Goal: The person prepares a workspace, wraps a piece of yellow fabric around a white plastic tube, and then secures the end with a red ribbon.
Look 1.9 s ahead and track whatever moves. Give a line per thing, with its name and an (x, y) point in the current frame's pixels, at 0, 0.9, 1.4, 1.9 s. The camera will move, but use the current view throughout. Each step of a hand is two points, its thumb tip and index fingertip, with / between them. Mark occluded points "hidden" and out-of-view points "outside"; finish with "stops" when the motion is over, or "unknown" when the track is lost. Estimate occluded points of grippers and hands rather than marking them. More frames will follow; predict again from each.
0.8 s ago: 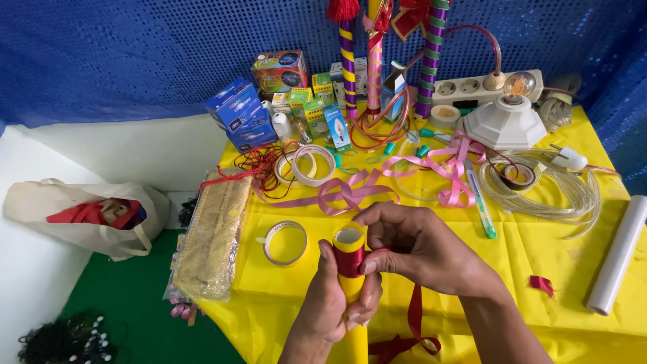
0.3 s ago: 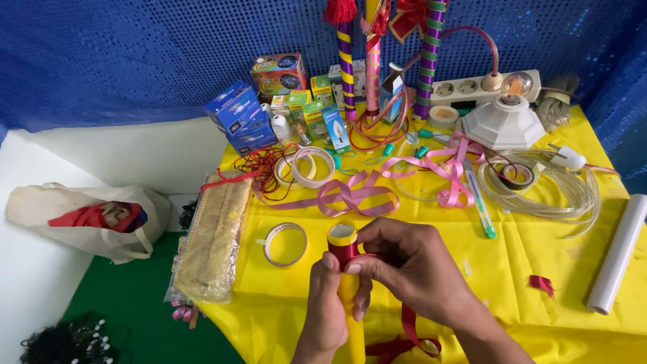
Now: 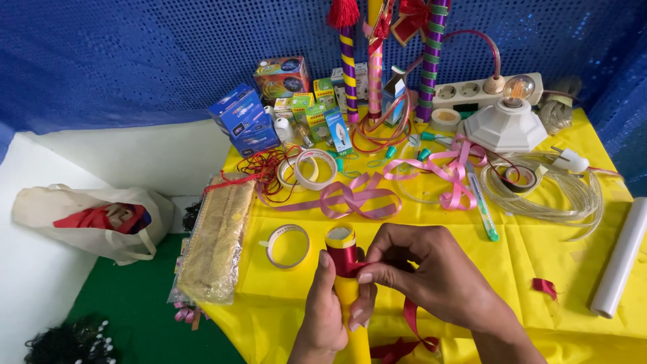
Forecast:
left hand: (319, 256)/(365, 261) (326, 259)/(362, 279) (316, 259)/(361, 279) (319, 261)/(360, 304)
right hand: (362, 277)/(376, 277) (353, 276)/(355, 260) (362, 284)/(379, 277) (362, 288)/(361, 282)

